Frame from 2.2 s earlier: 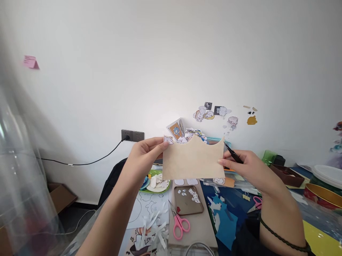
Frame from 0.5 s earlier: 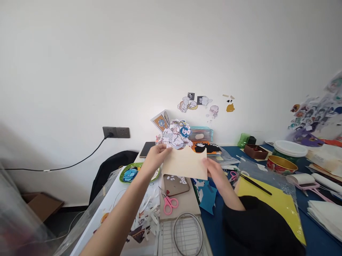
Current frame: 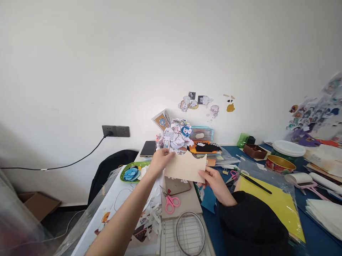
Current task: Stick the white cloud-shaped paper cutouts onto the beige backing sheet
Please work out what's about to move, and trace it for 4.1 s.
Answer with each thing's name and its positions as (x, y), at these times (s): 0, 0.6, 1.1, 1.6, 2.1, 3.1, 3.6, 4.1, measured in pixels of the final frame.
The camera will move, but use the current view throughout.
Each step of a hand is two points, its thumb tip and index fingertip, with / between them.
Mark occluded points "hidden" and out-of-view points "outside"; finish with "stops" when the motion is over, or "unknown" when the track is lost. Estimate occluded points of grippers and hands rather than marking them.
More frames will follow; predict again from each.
beige backing sheet: (185, 167) (202, 156) (200, 156) (204, 155) (213, 153) (212, 154) (217, 151) (224, 150)
white cloud-shaped paper cutout: (169, 167) (169, 167) (169, 167) (169, 167) (169, 165) (166, 159) (168, 153) (191, 158)
left hand: (176, 152)/(171, 158) (169, 163)/(168, 159) (170, 167)/(165, 165) (168, 166)/(165, 162) (172, 167)/(166, 162) (164, 164)/(163, 156) (165, 156)/(164, 145) (188, 164)/(190, 158)
right hand: (198, 170)/(195, 169) (210, 165)/(209, 163) (209, 165)/(207, 163) (211, 164)/(209, 163) (220, 163)/(219, 161) (219, 163)/(218, 161) (223, 162)/(222, 162) (227, 161)/(225, 163)

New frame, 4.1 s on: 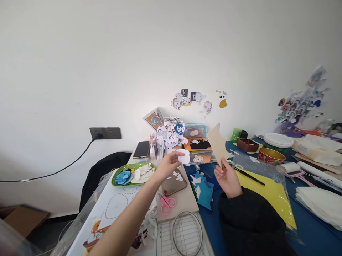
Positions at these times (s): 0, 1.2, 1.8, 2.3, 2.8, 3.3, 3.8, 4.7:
beige backing sheet: (218, 146) (183, 160) (183, 161) (183, 161) (182, 156) (166, 129) (153, 117) (172, 127)
white cloud-shaped paper cutout: (184, 156) (187, 173) (188, 176) (188, 175) (188, 172) (178, 159) (168, 145) (190, 125)
left hand: (182, 163)/(185, 156) (183, 166)/(182, 173) (185, 166)/(184, 175) (185, 166)/(184, 175) (185, 162)/(182, 171) (168, 141)/(167, 156) (158, 136)/(159, 149) (176, 145)/(178, 149)
right hand: (221, 157)/(220, 159) (202, 172)/(199, 165) (202, 174)/(197, 165) (201, 174)/(197, 165) (205, 167)/(202, 164) (185, 154)/(181, 162) (181, 138)/(167, 143) (194, 131)/(189, 132)

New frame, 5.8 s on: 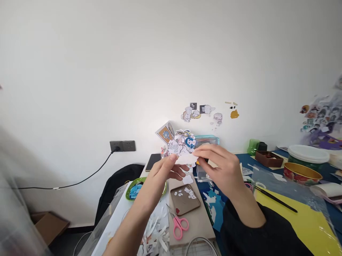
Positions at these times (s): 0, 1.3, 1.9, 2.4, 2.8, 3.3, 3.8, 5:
white cloud-shaped paper cutout: (186, 159) (188, 167) (188, 166) (188, 166) (186, 163) (137, 205) (151, 206) (166, 211)
left hand: (178, 154)/(188, 165) (189, 170)/(188, 172) (188, 169)/(188, 173) (188, 169)/(188, 170) (188, 169)/(188, 171) (135, 201)/(134, 201) (154, 211)/(148, 204) (163, 216)/(161, 212)
right hand: (200, 157)/(193, 157) (192, 166)/(186, 165) (193, 167)/(184, 164) (193, 168)/(185, 167) (193, 166)/(184, 169) (174, 200)/(170, 205) (169, 222)/(166, 225) (176, 207)/(174, 210)

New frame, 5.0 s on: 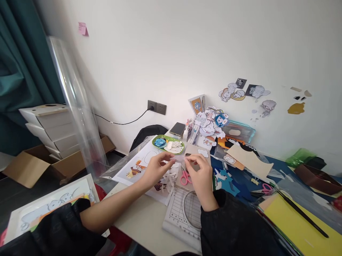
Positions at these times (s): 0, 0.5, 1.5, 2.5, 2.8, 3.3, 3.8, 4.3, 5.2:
white cloud-shaped paper cutout: (203, 152) hidden hidden (188, 168) (188, 166) (192, 157) (194, 157) (191, 159) (192, 159)
left hand: (176, 160)/(175, 159) (177, 161)/(175, 167) (172, 154)/(169, 164) (176, 161)/(171, 167) (176, 161)/(172, 167) (176, 159)/(175, 165) (176, 161)/(173, 168) (176, 160)/(172, 167) (179, 165)/(174, 171)

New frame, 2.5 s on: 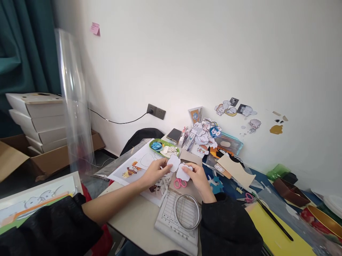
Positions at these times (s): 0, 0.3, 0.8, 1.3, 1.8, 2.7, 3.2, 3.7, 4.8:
white cloud-shaped paper cutout: (174, 163) (174, 163) (173, 158) (175, 162) (174, 161) (176, 167) (176, 169) (176, 168) (180, 176)
white cloud-shaped paper cutout: (183, 172) (184, 170) (188, 162) (190, 162) (186, 164) (188, 164) (183, 169) (181, 177) (173, 187)
left hand: (173, 164)/(168, 170) (173, 165)/(169, 170) (174, 162)/(171, 169) (174, 164)/(170, 171) (173, 164)/(169, 170) (176, 168)/(170, 174) (181, 174)/(178, 189) (179, 170)/(177, 184) (178, 188)/(172, 188)
right hand: (183, 167)/(182, 167) (184, 166)/(183, 167) (189, 164)/(192, 163) (186, 164)/(186, 163) (184, 165)/(183, 166) (187, 163)/(185, 162) (177, 169)/(177, 174) (181, 167)/(180, 168) (181, 169)/(180, 171)

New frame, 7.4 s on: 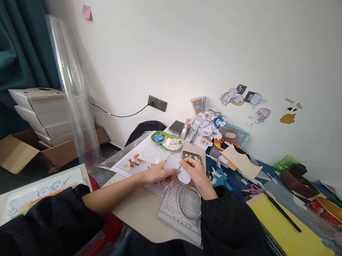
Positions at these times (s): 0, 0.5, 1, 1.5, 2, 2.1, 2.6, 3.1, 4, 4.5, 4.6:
white cloud-shaped paper cutout: (173, 163) (173, 162) (172, 161) (172, 160) (173, 161) (173, 163) (183, 166) (181, 157) (191, 150) (189, 154) (190, 154)
white cloud-shaped paper cutout: (184, 175) (186, 171) (185, 170) (185, 170) (184, 172) (184, 174) (203, 147) (197, 151) hidden hidden hidden
left hand: (182, 170)/(172, 187) (179, 168)/(176, 183) (180, 167)/(175, 183) (179, 167)/(175, 183) (180, 169)/(174, 185) (180, 171)/(174, 185) (182, 168)/(175, 176) (180, 160)/(172, 168) (192, 156)/(190, 154) (191, 162)/(192, 155) (191, 157)/(191, 157)
right hand: (180, 162)/(181, 166) (184, 160)/(183, 163) (184, 159)/(183, 162) (183, 159)/(183, 162) (182, 159)/(182, 161) (182, 160)/(182, 161) (209, 147)/(207, 150) (204, 147)/(204, 146) (196, 153)/(192, 155) (198, 157)/(190, 153) (198, 157)/(190, 153)

